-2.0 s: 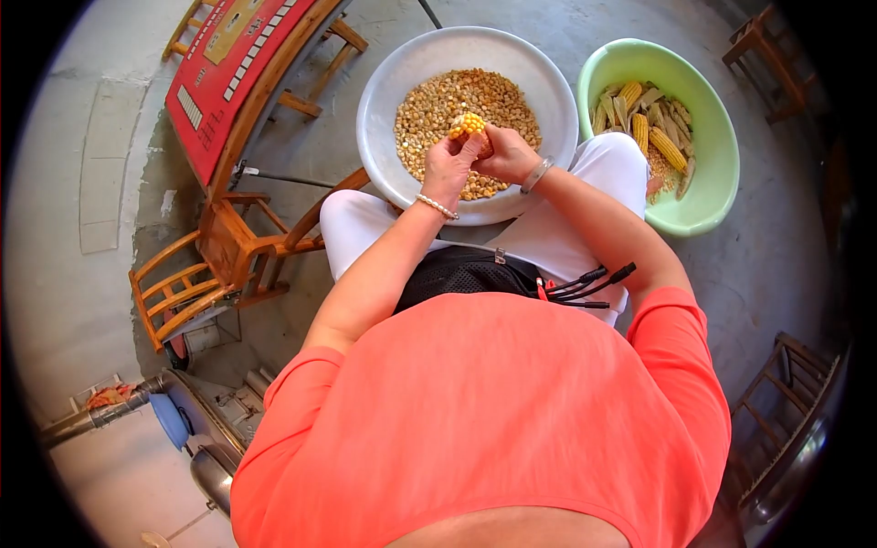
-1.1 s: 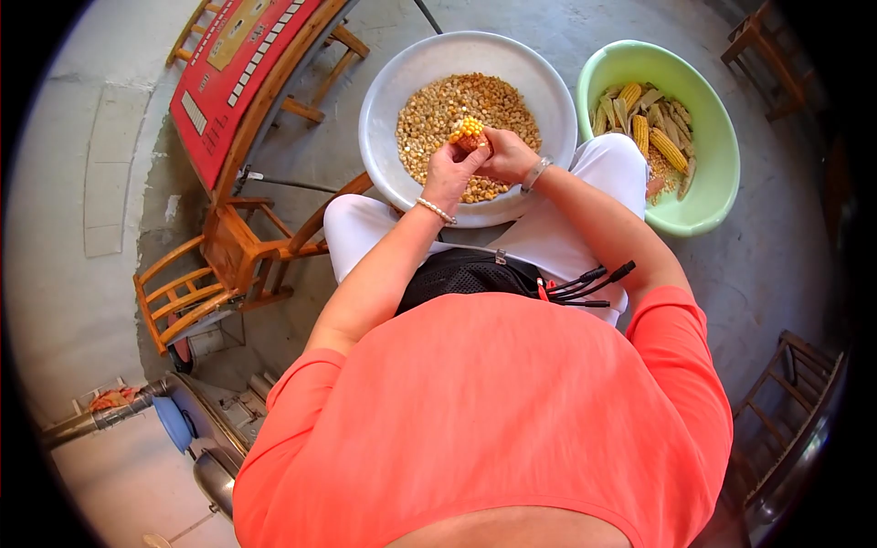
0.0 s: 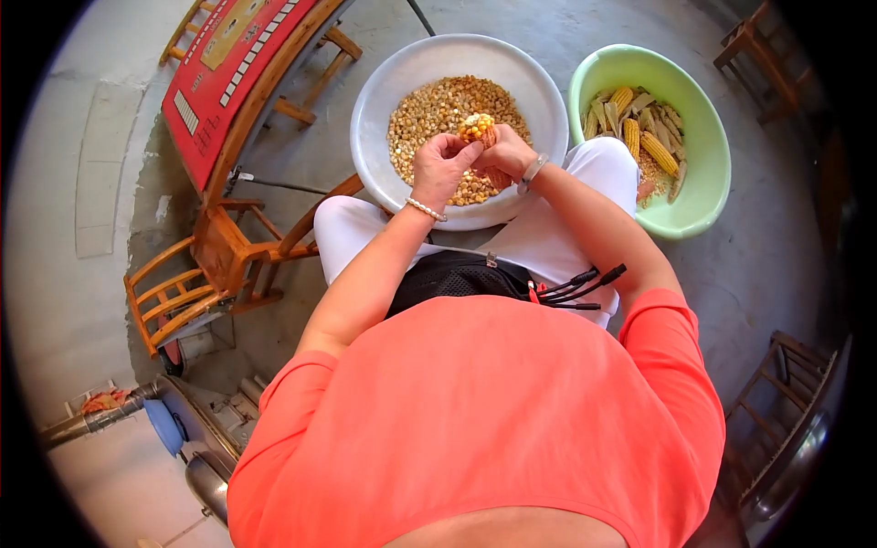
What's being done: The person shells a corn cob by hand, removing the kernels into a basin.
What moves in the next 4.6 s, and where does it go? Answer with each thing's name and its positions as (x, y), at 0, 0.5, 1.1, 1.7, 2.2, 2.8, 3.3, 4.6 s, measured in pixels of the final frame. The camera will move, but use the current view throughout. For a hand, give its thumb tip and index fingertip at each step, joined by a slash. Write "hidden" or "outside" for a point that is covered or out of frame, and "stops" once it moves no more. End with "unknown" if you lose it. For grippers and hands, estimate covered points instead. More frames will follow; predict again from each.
left hand: (479, 144)/(470, 148) (482, 144)/(472, 150) (480, 149)/(471, 155) (469, 149)/(464, 151) (474, 147)/(466, 159) (476, 152)/(467, 157) (462, 154)/(463, 156) (477, 149)/(470, 160)

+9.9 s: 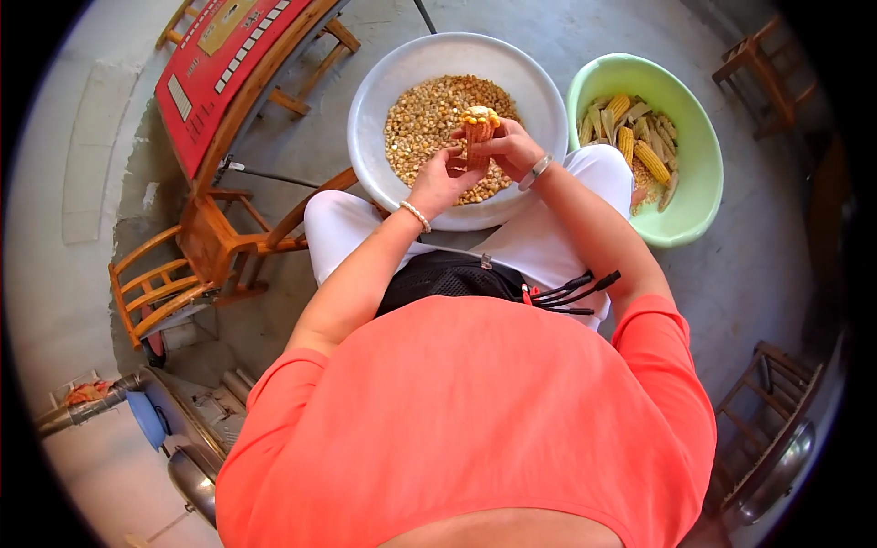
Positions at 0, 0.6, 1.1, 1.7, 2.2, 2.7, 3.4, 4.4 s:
partly shelled reddish corn cob: (478, 138) (446, 156) (446, 159) (450, 161) (446, 159) (446, 162) (440, 149) (447, 158)
left hand: (478, 170)/(467, 154) (449, 181)/(437, 169) (452, 187)/(445, 170) (455, 189)/(449, 169) (451, 185)/(442, 163) (454, 187)/(444, 168) (449, 176)/(439, 159) (452, 187)/(441, 152)
right hand: (475, 149)/(462, 127) (463, 152)/(454, 122) (470, 138)/(460, 123) (475, 128)/(466, 131) (474, 133)/(467, 132) (466, 146)/(464, 132) (475, 138)/(469, 122) (471, 135)/(475, 155)

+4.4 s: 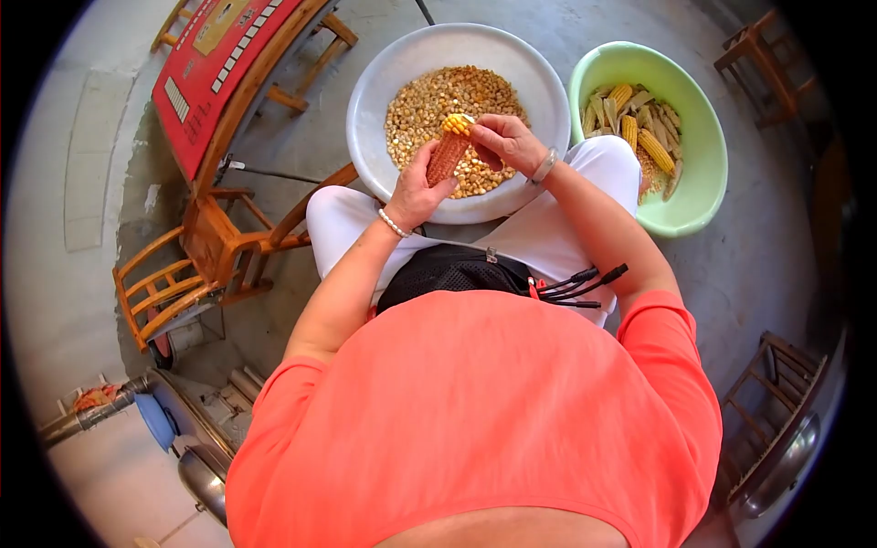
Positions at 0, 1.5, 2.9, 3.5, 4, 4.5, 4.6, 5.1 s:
partly shelled reddish corn cob: (448, 151) (448, 155) (452, 151) (427, 152) (429, 155) (434, 157) (428, 156) (425, 153)
left hand: (455, 180)/(443, 145) (452, 182)/(446, 144) (446, 167)/(438, 152) (418, 139)/(429, 142) (428, 142)/(434, 146) (426, 143)/(434, 146) (420, 142)/(430, 144) (418, 140)/(430, 143)
right hand: (472, 127)/(477, 147) (471, 136)/(476, 153) (476, 155)/(461, 123) (463, 153)/(453, 144) (461, 161)/(460, 165) (465, 158)/(460, 158) (464, 157)/(457, 155) (458, 154)/(468, 169)

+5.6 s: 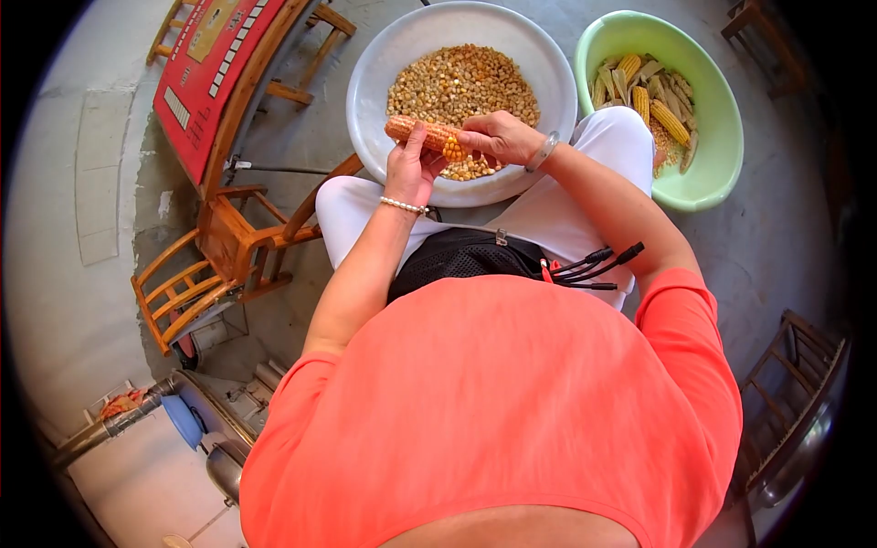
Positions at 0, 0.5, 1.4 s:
right hand: (459, 134)/(466, 148) (464, 126)/(473, 146) (461, 158)/(450, 125)

